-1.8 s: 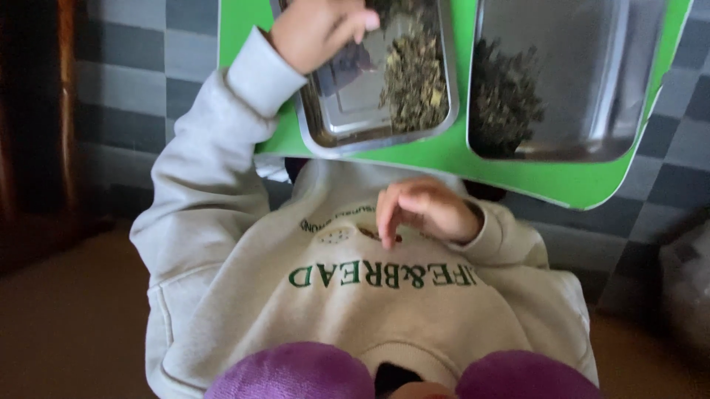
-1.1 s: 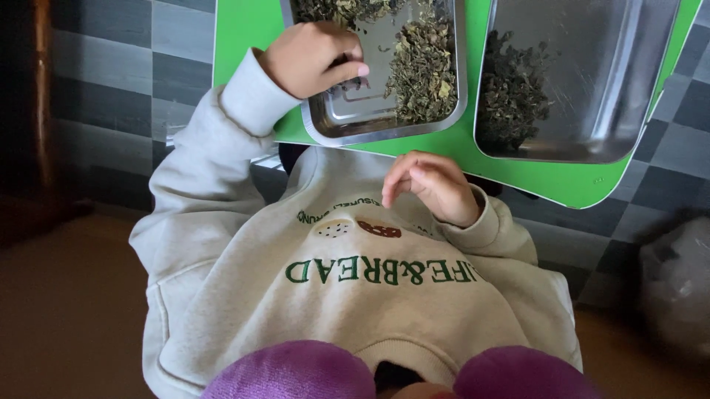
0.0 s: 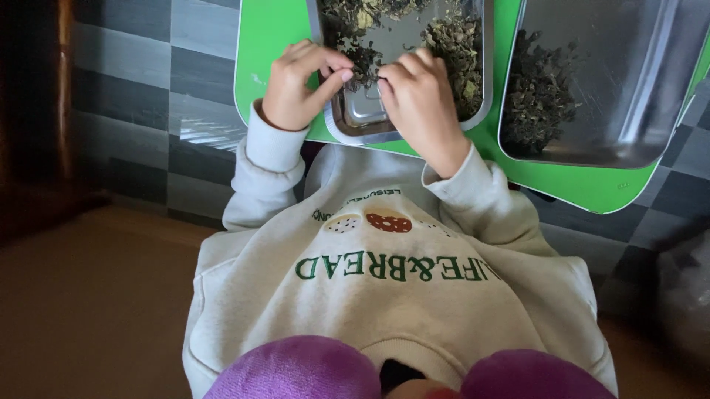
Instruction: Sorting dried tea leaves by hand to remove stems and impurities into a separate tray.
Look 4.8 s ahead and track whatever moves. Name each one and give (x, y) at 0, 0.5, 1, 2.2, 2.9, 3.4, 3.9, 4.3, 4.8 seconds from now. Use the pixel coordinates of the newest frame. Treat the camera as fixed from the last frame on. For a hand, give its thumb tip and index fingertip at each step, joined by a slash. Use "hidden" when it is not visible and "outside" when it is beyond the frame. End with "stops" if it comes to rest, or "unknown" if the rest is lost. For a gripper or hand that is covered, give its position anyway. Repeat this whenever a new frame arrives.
small bunch of dark tea bits: hidden (419, 97) (447, 102) hidden (648, 110) hidden hidden hidden hidden
left hand: (351, 73)/(350, 68) (372, 87)/(382, 85) (366, 72)/(378, 66) (379, 103)/(370, 94) (325, 57)/(324, 55) (366, 63)/(366, 47) (360, 66)/(366, 55) (367, 65)/(371, 55) (400, 121)/(394, 110)
right hand: (380, 80)/(384, 76) (435, 84)/(417, 82) (479, 77)/(442, 59) (419, 87)/(394, 92) (685, 110)/(687, 68) (618, 125)/(667, 52) (549, 117)/(542, 82) (523, 113)/(508, 92) (447, 76)/(400, 73)

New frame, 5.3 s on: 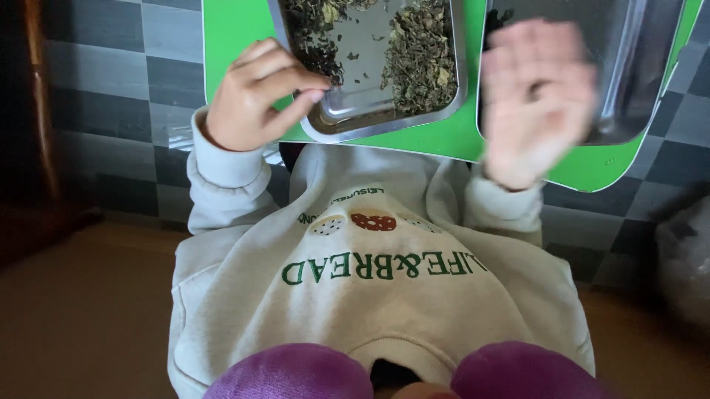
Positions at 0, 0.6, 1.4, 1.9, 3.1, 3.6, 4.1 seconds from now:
left hand: (324, 91)/(326, 86) (316, 75)/(318, 72) (328, 64)/(339, 49) (339, 63)/(346, 56) (337, 76)/(347, 63) (337, 64)/(341, 59) (332, 63)/(330, 57)
right hand: (571, 78)/(553, 37) (657, 96)/(618, 47) (598, 96)/(573, 88) (558, 96)/(534, 94) (622, 89)/(613, 49) (598, 91)/(588, 63) (542, 103)/(521, 86)

